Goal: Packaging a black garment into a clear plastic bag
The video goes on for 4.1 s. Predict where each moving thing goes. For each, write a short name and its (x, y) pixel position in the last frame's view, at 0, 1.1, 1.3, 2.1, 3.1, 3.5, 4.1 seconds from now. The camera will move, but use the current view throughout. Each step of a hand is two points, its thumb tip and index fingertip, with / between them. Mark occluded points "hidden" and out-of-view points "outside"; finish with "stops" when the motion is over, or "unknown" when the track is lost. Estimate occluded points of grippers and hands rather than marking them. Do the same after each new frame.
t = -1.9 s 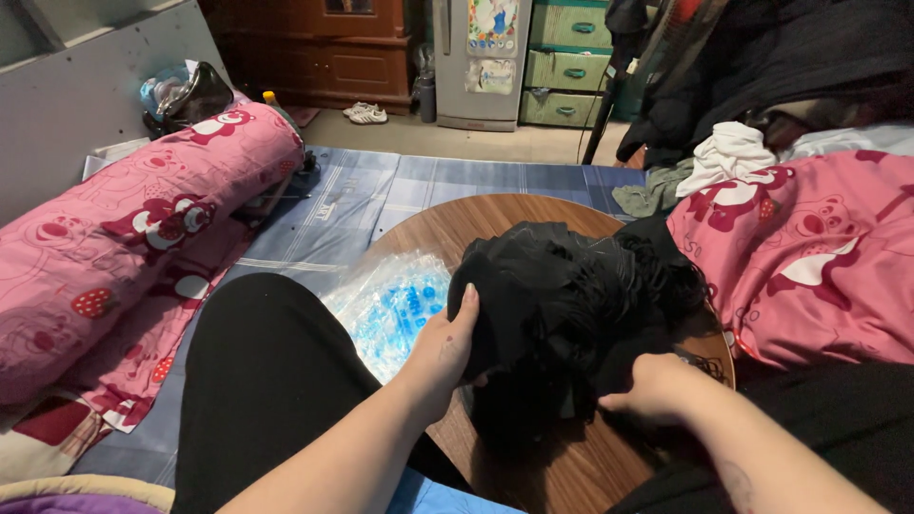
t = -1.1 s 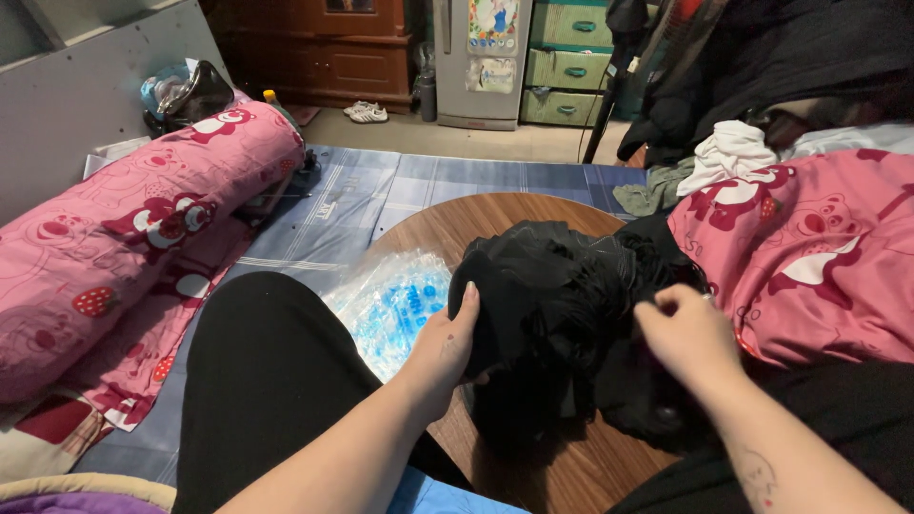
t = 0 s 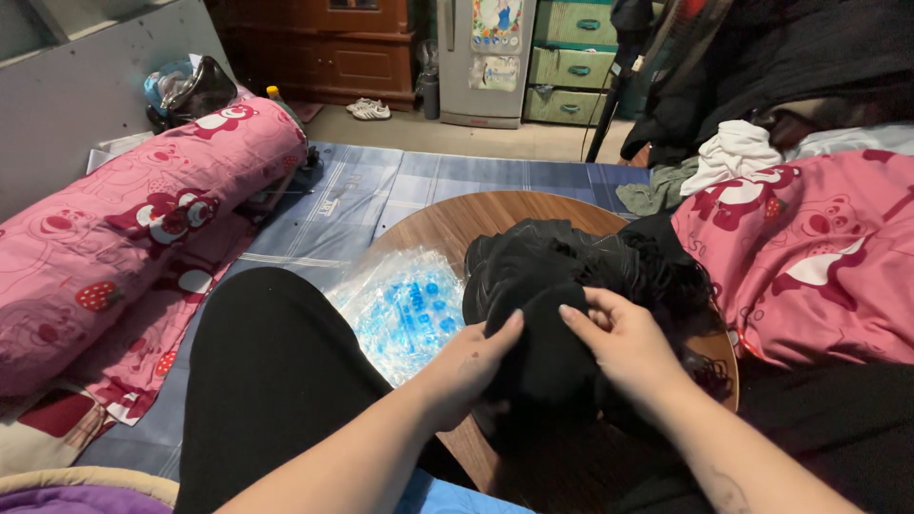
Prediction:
stack of black fabric masks: (531, 340) (539, 341) (534, 339) (537, 343) (516, 302) stops
left hand: (523, 311)/(537, 341) (490, 281)/(549, 323) (483, 279)/(544, 309) (533, 313)/(536, 340) (480, 275)/(492, 307) (478, 277)/(497, 301) (483, 282)/(500, 308)
right hand: (565, 314)/(557, 296) (554, 314)/(557, 295) (552, 315)/(556, 296) (555, 321)/(544, 292) (571, 312)/(652, 249) (578, 406)/(653, 335) (586, 396)/(648, 337)

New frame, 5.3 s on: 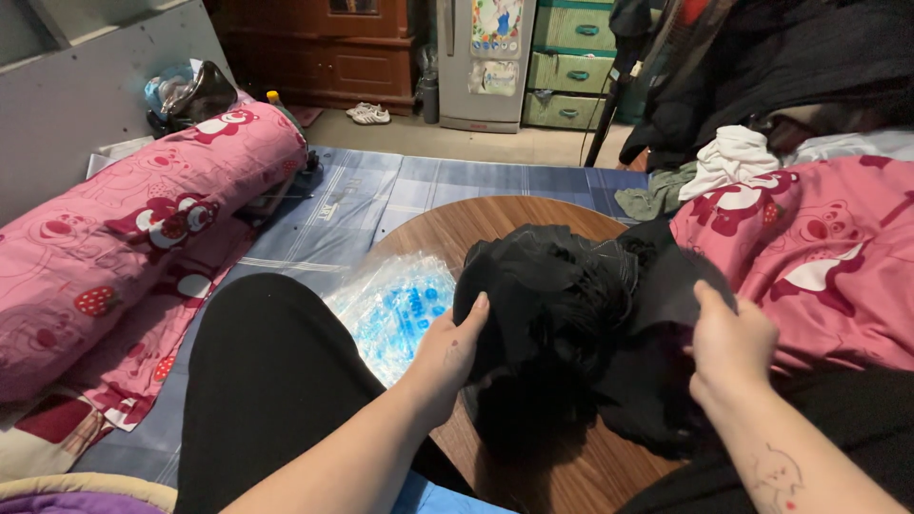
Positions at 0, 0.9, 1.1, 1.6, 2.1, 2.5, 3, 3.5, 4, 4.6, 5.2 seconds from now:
stack of black fabric masks: (520, 311) (515, 316) (516, 316) (528, 327) (537, 346) (537, 347) (540, 348) (532, 347) (519, 312) (520, 310) (507, 305)
black fabric mask: (677, 297) (566, 319) (555, 340) (549, 334) hidden hidden hidden hidden hidden hidden hidden
left hand: (485, 292)/(502, 317) (491, 294)/(501, 324) (498, 296)/(509, 322) (510, 303)/(521, 331) (487, 283)/(539, 318) (486, 283)/(548, 328) (535, 325)/(540, 342) (531, 322)/(530, 340) (507, 290)/(509, 317) (497, 288)/(501, 313) (483, 285)/(488, 312)
right hand: (699, 284)/(697, 296) (590, 303)/(609, 297) (577, 311)/(580, 295) (576, 314)/(571, 289) (554, 315)/(555, 310) (554, 314)/(556, 308) (557, 313)/(560, 294) (547, 330)/(544, 298) (571, 339)/(573, 295) (568, 340)/(570, 312) (603, 383)/(663, 327)

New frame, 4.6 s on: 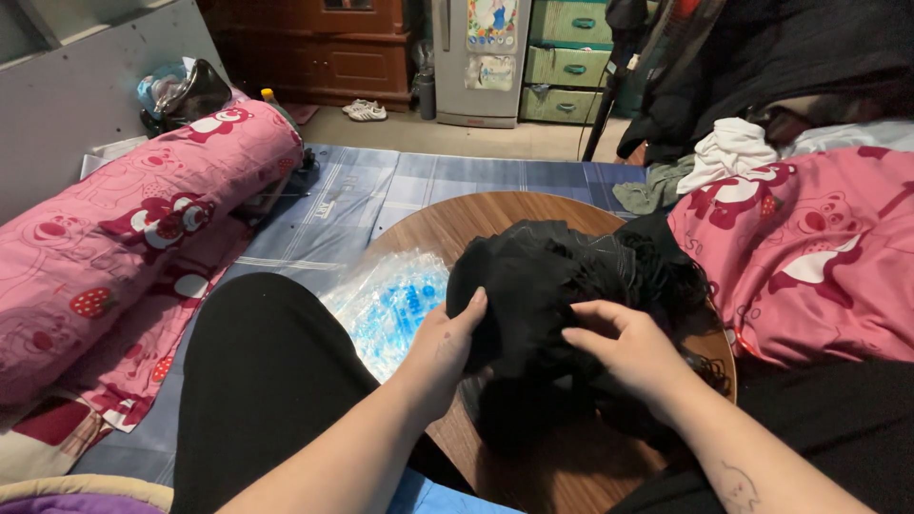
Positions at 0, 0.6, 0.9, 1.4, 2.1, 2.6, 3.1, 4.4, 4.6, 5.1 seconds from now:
stack of black fabric masks: (517, 307) (504, 302) (505, 306) (509, 306) (509, 305) (522, 332) (532, 343) (532, 329) (524, 318) (544, 358)
black fabric mask: hidden hidden (630, 368) (633, 364) (618, 313) (536, 328) hidden hidden hidden hidden
left hand: (494, 285)/(498, 310) (479, 282)/(485, 309) (483, 284)/(486, 310) (487, 283)/(487, 308) (487, 293)/(499, 307) (503, 301)/(537, 325) (484, 277)/(548, 320) (523, 310)/(534, 326) (499, 294)/(517, 307) (556, 336)/(538, 353)
right hand: (566, 336)/(568, 308) (601, 378)/(662, 322) (601, 399)/(653, 340) (609, 383)/(643, 347) (625, 272)/(623, 279) (555, 305)/(553, 289) (550, 313)/(551, 293) (556, 356)/(551, 343) (573, 333)/(578, 324) (550, 330)/(550, 309)

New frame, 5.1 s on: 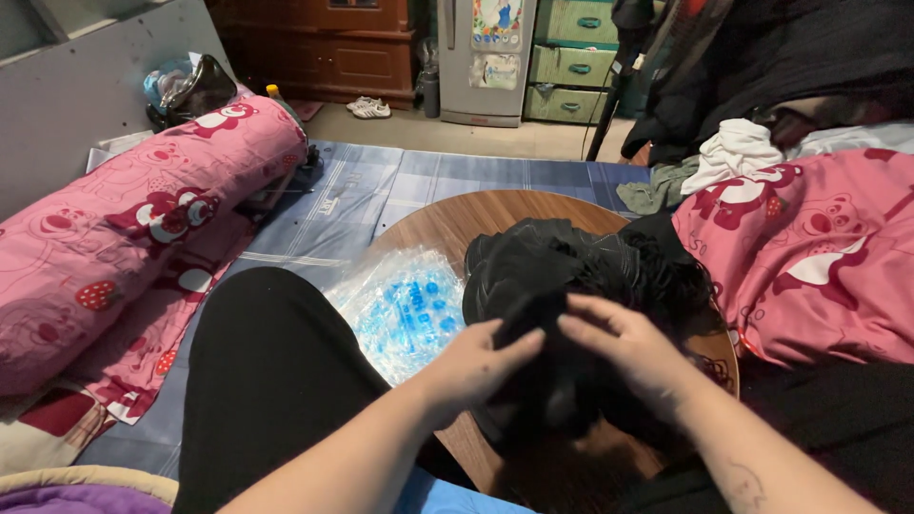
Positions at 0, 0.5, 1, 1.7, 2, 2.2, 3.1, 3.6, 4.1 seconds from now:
stack of black fabric masks: (546, 354) (557, 347) (563, 346) (560, 350) (560, 350) (560, 350) (566, 354) (579, 339) (579, 333)
clear plastic bag with blue print: (400, 310) (400, 310) (402, 306) (403, 309) (402, 309) (405, 315) (518, 311) (550, 277) (532, 262)
left hand: (558, 331)/(540, 350) (516, 311)/(509, 342) (444, 347)/(424, 343) (413, 364)/(417, 366) (408, 360)/(421, 361) (404, 358)/(412, 356) (542, 375)/(538, 365) (549, 377)/(539, 366) (499, 294)/(500, 314)
right hand: (552, 326)/(552, 306) (556, 314)/(557, 317) (566, 312)/(566, 317) (567, 324)/(561, 326) (569, 325)/(561, 325) (567, 324)/(560, 326) (574, 322)/(550, 341) (593, 297)/(573, 300) (598, 293)/(578, 298)

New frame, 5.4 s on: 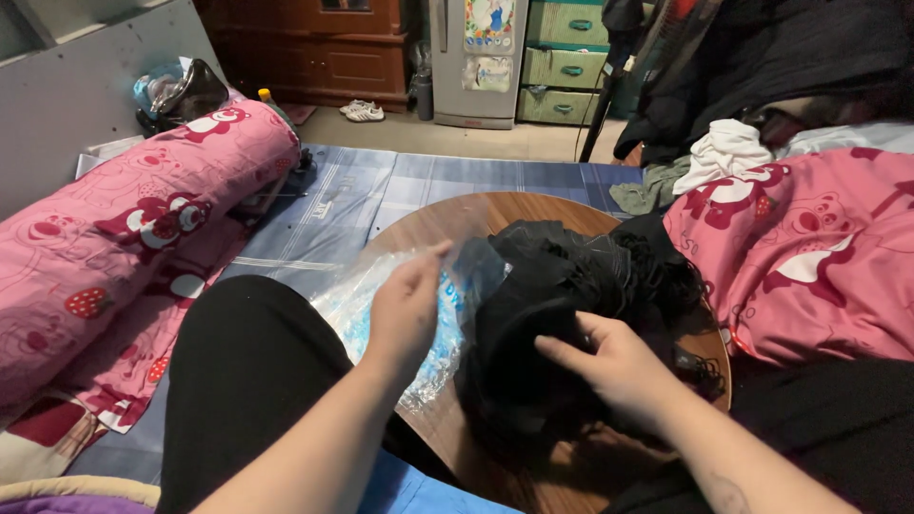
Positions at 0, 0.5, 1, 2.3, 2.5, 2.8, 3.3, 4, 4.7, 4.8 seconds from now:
stack of black fabric masks: (528, 360) (532, 370) (529, 365) (561, 367) (565, 364) (567, 361) (564, 364) (566, 352) (538, 347) (535, 346)
clear plastic bag with blue print: (440, 293) (519, 284) (517, 290) (507, 282) (510, 282) (517, 278) (528, 286) (557, 307) (550, 346) (549, 349)
left hand: (438, 252)/(452, 243) (507, 304)/(519, 319) (509, 310)/(527, 314) (523, 325)/(544, 310) (536, 334)/(550, 314) (547, 334)/(561, 311) (563, 337)/(575, 315) (615, 382)/(631, 375) (456, 286)/(444, 319) (457, 284)/(456, 324)
right hand: (537, 344)/(532, 328) (539, 359)/(521, 346) (528, 360)/(514, 327) (565, 326)/(548, 326) (560, 319)/(547, 324) (560, 307)/(546, 314) (560, 318)/(546, 310) (572, 320)/(568, 304) (550, 333)/(541, 315) (544, 338)/(534, 323)

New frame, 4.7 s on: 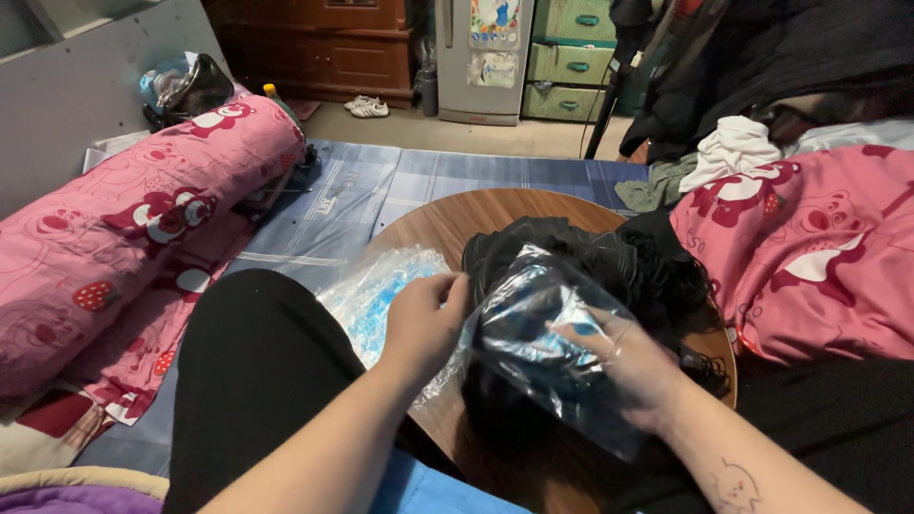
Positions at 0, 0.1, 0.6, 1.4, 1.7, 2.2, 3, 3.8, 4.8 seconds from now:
stack of black fabric masks: (543, 346) (540, 345) (539, 354) (543, 341) (538, 313) (530, 286) (560, 339) (550, 360) (539, 318)
clear plastic bag with blue print: (554, 346) (554, 348) (556, 360) (555, 344) (544, 308) (534, 283) (564, 320) (550, 343) (539, 315)
left hand: (460, 284)/(448, 317) (461, 282)/(460, 322) (494, 298)/(491, 331) (516, 299)/(505, 322) (485, 280)/(490, 303) (469, 271)/(477, 278) (511, 298)/(529, 312) (538, 338)/(514, 360) (487, 273)/(500, 291)
right hand: (555, 332)/(545, 313) (549, 337)/(539, 321) (541, 351)/(535, 341) (562, 304)/(555, 331) (582, 282)/(583, 322) (539, 348)/(519, 325) (585, 317)/(583, 304) (581, 293)/(568, 308) (579, 311)/(568, 302)

